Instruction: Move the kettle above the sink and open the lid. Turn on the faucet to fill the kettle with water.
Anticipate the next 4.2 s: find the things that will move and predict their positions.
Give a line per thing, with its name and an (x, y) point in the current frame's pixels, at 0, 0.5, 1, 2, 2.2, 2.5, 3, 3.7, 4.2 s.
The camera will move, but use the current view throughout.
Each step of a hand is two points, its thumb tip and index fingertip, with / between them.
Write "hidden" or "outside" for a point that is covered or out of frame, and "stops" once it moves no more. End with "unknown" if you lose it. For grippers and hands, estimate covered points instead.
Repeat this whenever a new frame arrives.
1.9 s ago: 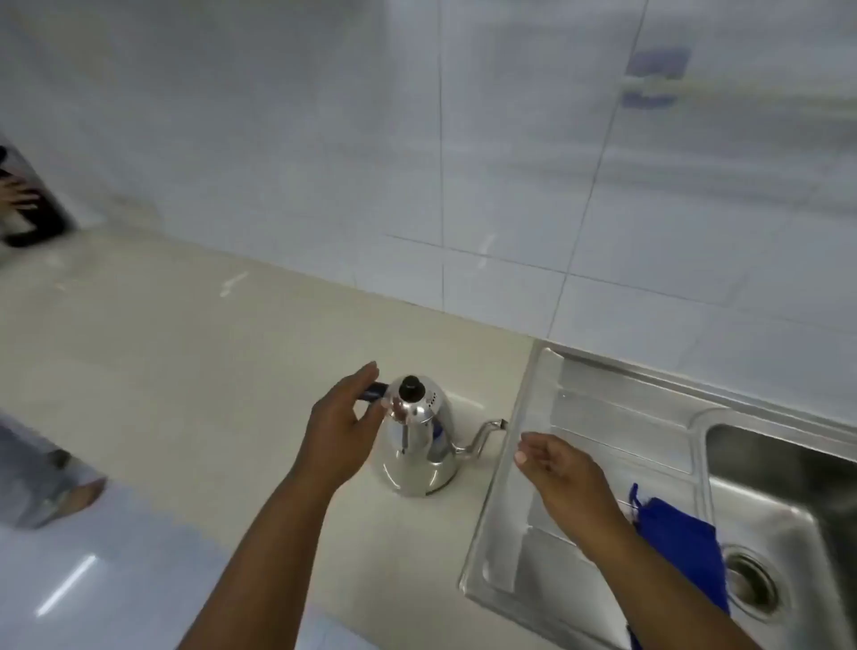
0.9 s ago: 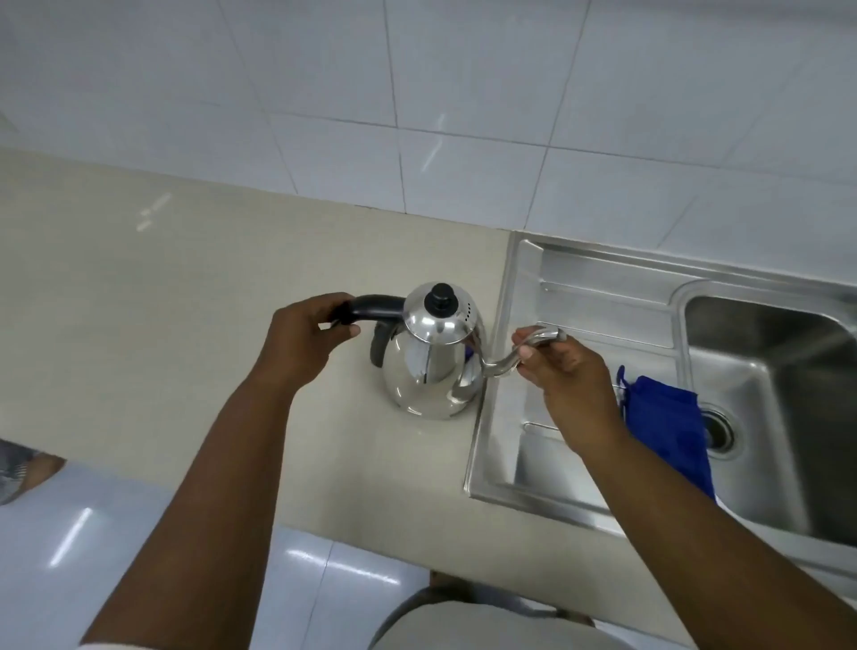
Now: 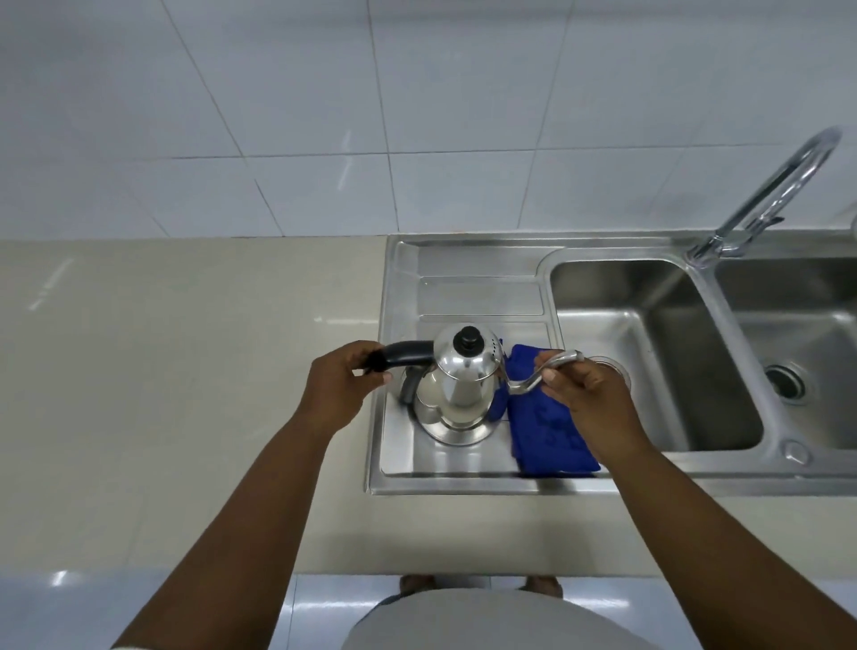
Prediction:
stainless steel gooseneck kettle: (459, 390) (467, 392) (479, 394) (462, 386) (460, 388) (456, 389) (458, 387) (565, 355) (744, 343)
steel kettle lid with black knob: (467, 348) (470, 347) (473, 343) (337, 402) (306, 437) (302, 443) hidden hidden (303, 438)
left hand: (388, 380)/(385, 353) (466, 350)/(456, 306) (484, 336)/(470, 311) (339, 395)/(328, 364) (309, 432)/(305, 412) (303, 445)/(294, 425) (338, 394)/(325, 361) (467, 335)/(469, 310) (655, 329)/(662, 300)
right hand: (546, 375)/(539, 358) (546, 373)/(539, 359) (544, 373)/(538, 360) (550, 370)/(540, 357) (545, 371)/(536, 360) (541, 367)/(532, 360) (544, 371)/(535, 359) (646, 343)/(644, 332) (808, 320)/(811, 308)

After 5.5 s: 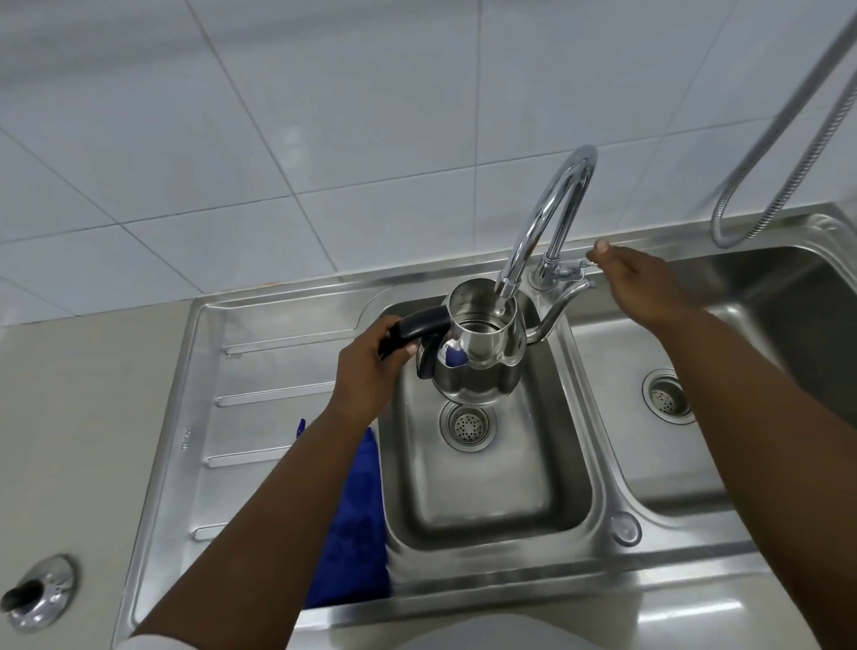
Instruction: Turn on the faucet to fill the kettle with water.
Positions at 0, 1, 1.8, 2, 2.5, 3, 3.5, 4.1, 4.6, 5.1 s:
right hand: (600, 244)/(585, 262) (557, 301)/(543, 293) (568, 301)/(553, 295) (568, 299)/(552, 295) (569, 299)/(553, 294) (567, 297)/(553, 292) (569, 301)/(553, 295) (569, 300)/(555, 295) (595, 306)/(576, 287) (579, 338)/(584, 273)

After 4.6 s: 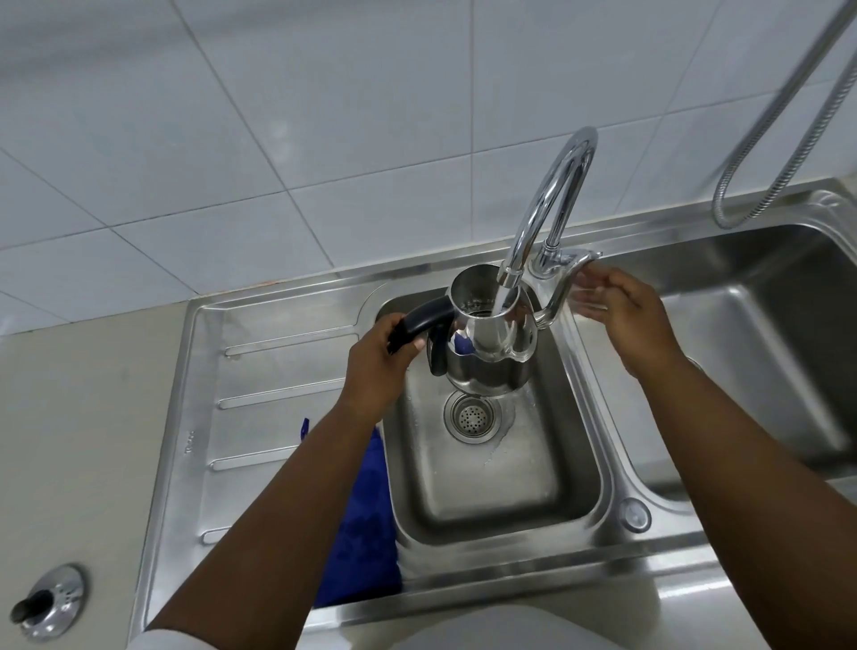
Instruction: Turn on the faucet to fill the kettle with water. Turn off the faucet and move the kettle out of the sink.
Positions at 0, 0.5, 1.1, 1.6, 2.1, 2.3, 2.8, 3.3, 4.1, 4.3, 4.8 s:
stainless steel gooseneck kettle: (489, 336) (484, 333) (484, 335) (481, 352) (462, 400) (429, 428) (259, 506) (174, 535) (195, 523) (214, 511) (209, 515)
chrome faucet lever: (580, 256) (581, 256) (587, 238) stops
left hand: (422, 339)/(417, 321) (420, 337)/(414, 318) (420, 336)/(414, 318) (415, 350)/(411, 331) (379, 396)/(377, 373) (340, 426)/(336, 402) (165, 511)/(158, 478) (94, 532)/(86, 506) (109, 529)/(104, 481) (69, 550)/(61, 508) (35, 631)/(27, 593)
right hand: (599, 293)/(579, 274) (583, 326)/(586, 260) (595, 288)/(593, 227) (558, 319)/(549, 300) (551, 362)/(540, 345) (526, 388)/(516, 367) (364, 460)/(344, 448) (273, 492)/(247, 490) (278, 494)/(280, 475) (287, 493)/(285, 475) (282, 497)/(263, 493)

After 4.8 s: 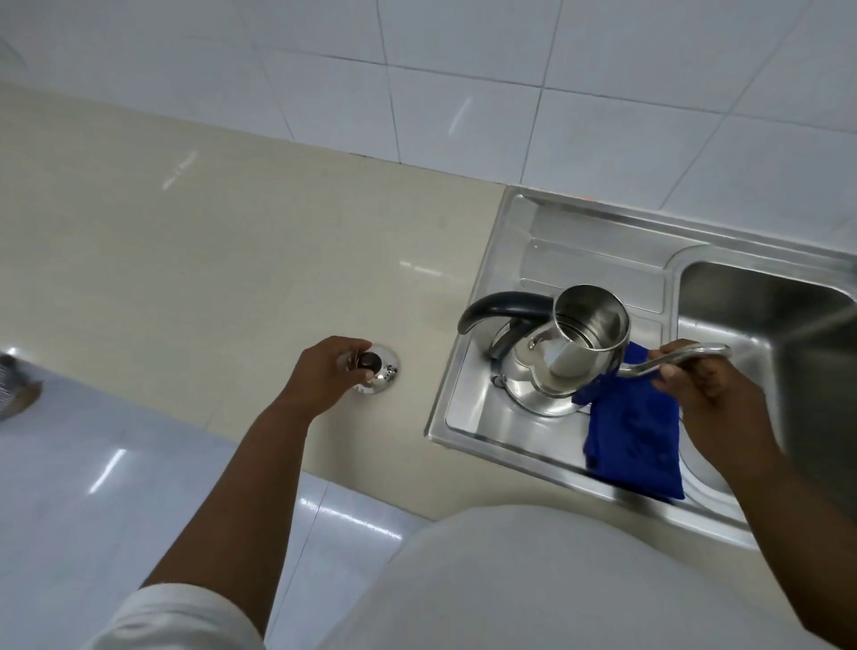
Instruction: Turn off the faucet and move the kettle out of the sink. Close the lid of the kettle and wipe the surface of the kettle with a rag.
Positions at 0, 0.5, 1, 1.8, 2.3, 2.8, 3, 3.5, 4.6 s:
stainless steel gooseneck kettle: (564, 358) (560, 357) (566, 362) (568, 362) (567, 363) (570, 363) (568, 363) (590, 367) (608, 354)
steel kettle lid with black knob: (374, 367) (427, 318) (593, 311) (600, 315) (597, 317) (594, 317) (590, 316) (591, 319) (601, 318)
blue rag: (633, 428) (633, 428) (633, 428) (633, 428) (633, 428) (633, 428) (633, 428) (629, 405) (618, 347)
left hand: (370, 380)/(370, 350) (423, 327)/(421, 298) (600, 312)/(604, 280) (608, 312)/(611, 292) (605, 313)/(621, 285) (604, 320)/(615, 285) (605, 322)/(617, 288) (603, 319)/(603, 281) (601, 301)/(607, 279)
right hand: (661, 372)/(652, 360) (662, 371)/(655, 358) (663, 366)/(657, 350) (661, 368)/(657, 351) (658, 368)/(655, 352) (658, 346)/(651, 332) (645, 320)/(638, 312) (595, 405)/(632, 373) (631, 343)/(627, 307)

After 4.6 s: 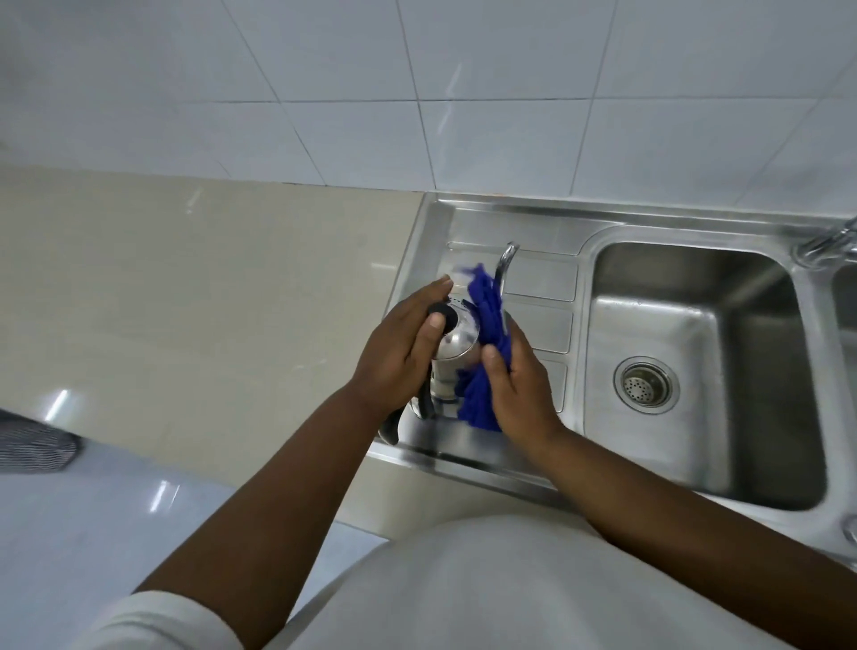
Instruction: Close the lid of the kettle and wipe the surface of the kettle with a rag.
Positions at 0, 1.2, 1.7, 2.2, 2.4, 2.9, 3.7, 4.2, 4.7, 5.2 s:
steel kettle lid with black knob: (449, 326) (448, 329) (446, 327) (448, 323) (443, 321) (440, 317) (433, 314) (448, 319) (448, 317) (460, 323)
blue rag: (485, 348) (475, 359) (468, 350) (476, 369) (477, 362) (473, 346) (459, 327) (467, 339) (477, 336) (480, 355)
left hand: (435, 311)/(451, 288) (423, 308)/(441, 291) (425, 308)/(440, 289) (423, 306)/(438, 287) (420, 306)/(434, 285) (423, 304)/(426, 285) (444, 306)/(426, 268) (460, 307)/(450, 263) (462, 309)/(434, 254) (481, 314)/(441, 263)
right hand: (485, 345)/(490, 308) (491, 343)/(489, 301) (490, 306)/(467, 289) (501, 317)/(483, 302) (519, 318)/(491, 323) (493, 327)/(486, 308) (460, 282)/(439, 273) (485, 313)/(478, 287) (470, 270)/(443, 286) (507, 325)/(501, 297)

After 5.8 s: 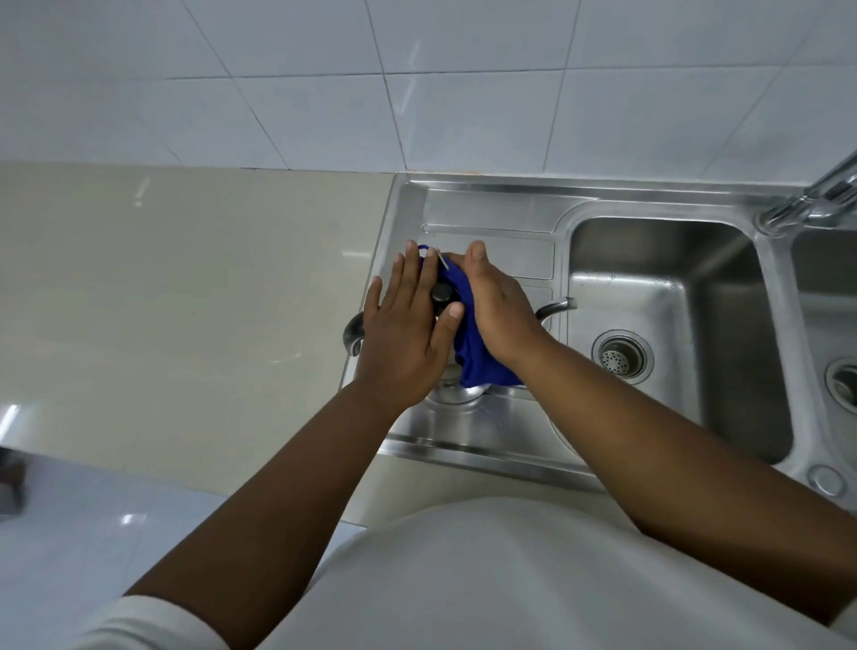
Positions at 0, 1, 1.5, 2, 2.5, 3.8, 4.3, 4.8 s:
steel kettle lid with black knob: (443, 299) (437, 306) (443, 321) (430, 327) (436, 326) stops
blue rag: (471, 328) (455, 371) (491, 343) (471, 347) (485, 357) (474, 345) (479, 354) (472, 350)
left hand: (453, 299)/(428, 249) (451, 308)/(432, 253) (462, 315)/(432, 253) (464, 313)/(422, 251) (465, 319)/(435, 252) (459, 340)/(450, 260) (459, 332)/(447, 261) (464, 329)/(443, 259)
right hand: (472, 242)/(434, 272) (444, 286)/(473, 276) (502, 263)/(450, 277) (492, 334)/(469, 293) (499, 317)/(469, 311) (473, 300)/(445, 301) (500, 313)/(462, 321) (488, 326)/(467, 308)

